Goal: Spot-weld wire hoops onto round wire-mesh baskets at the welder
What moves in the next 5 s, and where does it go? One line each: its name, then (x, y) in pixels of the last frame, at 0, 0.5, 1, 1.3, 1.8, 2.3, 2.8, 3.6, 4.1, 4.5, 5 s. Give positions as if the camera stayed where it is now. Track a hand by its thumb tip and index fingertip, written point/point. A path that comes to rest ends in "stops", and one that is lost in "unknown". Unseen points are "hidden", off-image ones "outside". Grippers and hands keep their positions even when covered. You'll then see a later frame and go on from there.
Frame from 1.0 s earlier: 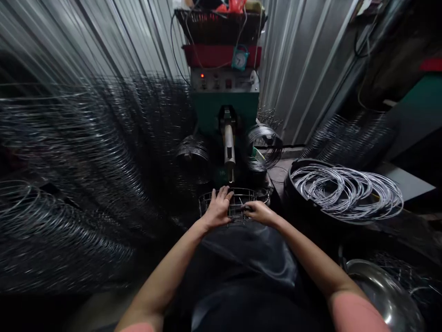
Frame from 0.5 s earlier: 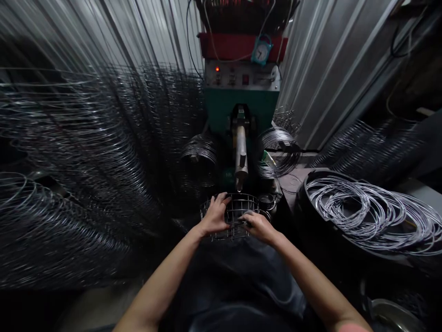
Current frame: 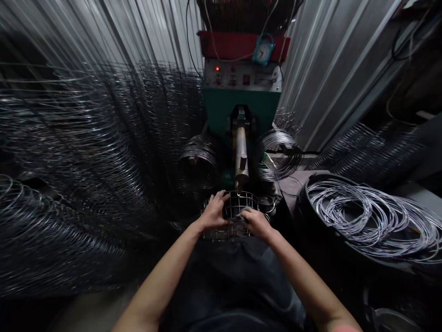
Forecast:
round wire-mesh basket: (232, 215) (233, 215) (234, 207) (231, 199) (232, 199) (230, 213) (242, 223) (237, 214) (234, 207) (237, 204) (234, 203)
bunch of short wire pieces: (242, 216) (242, 215) (243, 203) (263, 228) (287, 245) (274, 251) (245, 230) (243, 214) (241, 205) (274, 243) (291, 243)
left hand: (229, 223)/(231, 195) (232, 222)/(232, 194) (232, 211)/(231, 186) (231, 203)/(228, 180) (220, 214)/(214, 183) (217, 227)/(210, 202) (230, 234)/(234, 206) (230, 220)/(231, 194) (231, 210)/(230, 187) (231, 205)/(227, 183) unknown
right hand: (240, 220)/(236, 218) (241, 217)/(237, 217) (241, 207)/(238, 201) (263, 231)/(260, 224) (285, 237)/(283, 234) (269, 256)/(265, 252) (243, 234)/(238, 229) (244, 219)/(238, 217) (241, 208)/(236, 205) (272, 243)/(269, 239) (287, 239)/(285, 235)

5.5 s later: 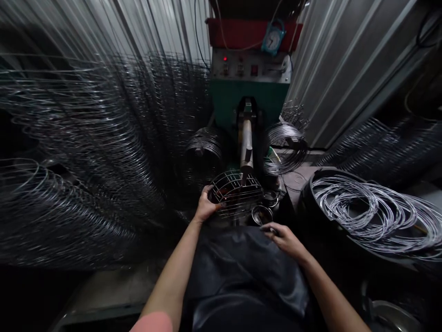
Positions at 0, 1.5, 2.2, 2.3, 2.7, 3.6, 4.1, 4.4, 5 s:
round wire-mesh basket: (235, 194) (241, 205) (240, 189) (241, 189) (237, 193) (239, 213) (241, 211) (239, 208) (239, 198)
bunch of short wire pieces: (269, 231) (248, 204) (270, 222) (273, 227) (290, 233) (247, 213) (248, 215) (245, 211) (247, 195)
left hand: (224, 206)/(214, 187) (234, 212)/(234, 188) (232, 197)/(227, 176) (233, 194)/(226, 175) (231, 209)/(214, 180) (234, 223)/(232, 195) (235, 219)/(234, 192) (234, 214)/(232, 189) (234, 203)/(232, 181)
right hand: (266, 234)/(261, 232) (249, 210)/(241, 206) (268, 216)/(267, 214) (271, 220)/(271, 218) (286, 228)/(286, 225) (247, 217)/(241, 216) (247, 220)/(240, 215) (246, 215)/(238, 210) (245, 200)/(240, 196)

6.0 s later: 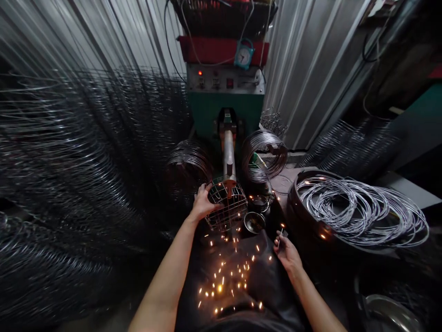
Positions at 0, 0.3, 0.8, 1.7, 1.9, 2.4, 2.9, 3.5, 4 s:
round wire-mesh basket: (227, 204) (222, 201) (225, 228) (227, 223) (226, 221) (226, 218) (224, 211) (225, 204) hidden
bunch of short wire pieces: (280, 240) (274, 254) (238, 236) (235, 226) (233, 220) (234, 216) (234, 206) (262, 238) (270, 242)
left hand: (221, 207)/(211, 184) (216, 218)/(195, 196) (215, 240)/(213, 209) (222, 234)/(220, 205) (219, 229)/(218, 201) (220, 226)/(219, 199) (221, 217)/(219, 192) (223, 206)/(216, 184) unknown
right hand: (278, 235)/(277, 233) (270, 252)/(268, 248) (233, 245)/(229, 245) (236, 232)/(228, 230) (233, 225)/(227, 223) (232, 221)/(227, 220) (230, 212)/(227, 211) (257, 231)/(257, 228) (268, 243)/(266, 240)

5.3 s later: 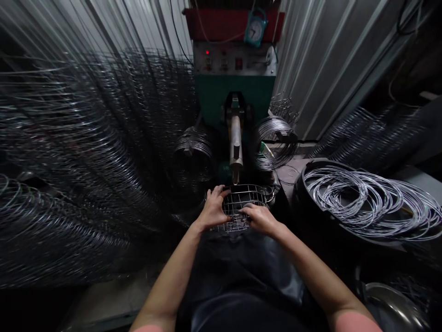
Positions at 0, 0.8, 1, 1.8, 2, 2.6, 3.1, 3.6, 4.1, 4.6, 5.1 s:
round wire-mesh basket: (238, 208) (235, 202) (232, 196) (234, 191) (232, 189) (226, 189) (231, 216) (234, 210) (236, 209) (236, 203) (235, 197)
bunch of short wire pieces: (244, 211) (241, 200) (240, 193) (278, 227) (284, 225) (268, 231) (238, 211) (240, 208) (241, 212) (241, 204) (240, 194)
left hand: (232, 217)/(231, 191) (230, 207)/(229, 182) (230, 201)/(227, 178) (228, 190)/(222, 171) (219, 201)/(209, 174) (216, 200)/(201, 185) (226, 222)/(223, 197) (227, 218)/(225, 193) (229, 215)/(227, 191) (230, 208)/(228, 185) (230, 199)/(227, 179)
right hand: (246, 219)/(237, 212) (242, 204)/(235, 201) (241, 198)/(235, 195) (275, 228)/(274, 224) (283, 221)/(280, 219) (266, 238)/(261, 233) (237, 217)/(232, 217) (238, 211)/(234, 211) (245, 217)/(233, 210) (243, 209)/(233, 205) (241, 199)/(234, 197)

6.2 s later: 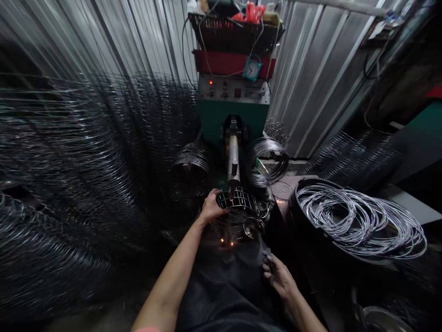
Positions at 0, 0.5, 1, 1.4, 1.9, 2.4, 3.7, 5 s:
round wire-mesh basket: (235, 212) (227, 211) (224, 222) (228, 226) (228, 225) (227, 222) (227, 212) (229, 222)
bunch of short wire pieces: (269, 262) (269, 278) (244, 244) (236, 226) (235, 226) (234, 225) (235, 206) (268, 243)
left hand: (226, 209)/(222, 191) (221, 224)/(207, 197) (218, 230)/(210, 204) (222, 234)/(222, 207) (225, 231)/(223, 205) (225, 228)/(223, 203) (226, 211)/(225, 191) (226, 224)/(223, 197)
right hand: (266, 255)/(264, 252) (266, 275)/(262, 270) (244, 250)/(239, 250) (232, 227)/(228, 226) (233, 231)/(226, 223) (235, 230)/(228, 226) (236, 213)/(229, 206) (262, 239)/(258, 241)

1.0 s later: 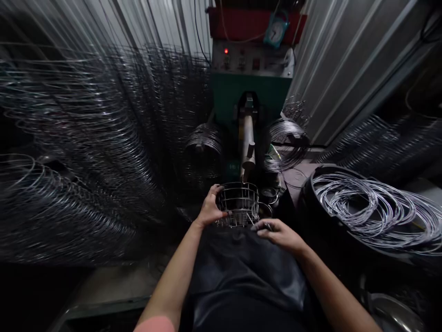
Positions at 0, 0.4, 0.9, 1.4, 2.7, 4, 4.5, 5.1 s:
round wire-mesh basket: (236, 205) (240, 209) (240, 208) (239, 205) (239, 196) (242, 205) (240, 204) (247, 200)
bunch of short wire pieces: (257, 226) (248, 209) (247, 209) (246, 208) (248, 191) (279, 228) hidden hidden
left hand: (231, 212)/(223, 187) (234, 216)/(235, 190) (237, 213)/(236, 188) (237, 210)/(236, 186) (239, 195)/(238, 175) (239, 207)/(236, 180) (240, 175)/(234, 181) (234, 190)/(237, 192)
right hand: (257, 232)/(252, 231) (244, 209)/(241, 209) (246, 213)/(238, 206) (247, 213)/(240, 208) (249, 197)/(242, 190) (274, 223)/(269, 225) (250, 178)/(250, 181) (253, 178)/(255, 183)

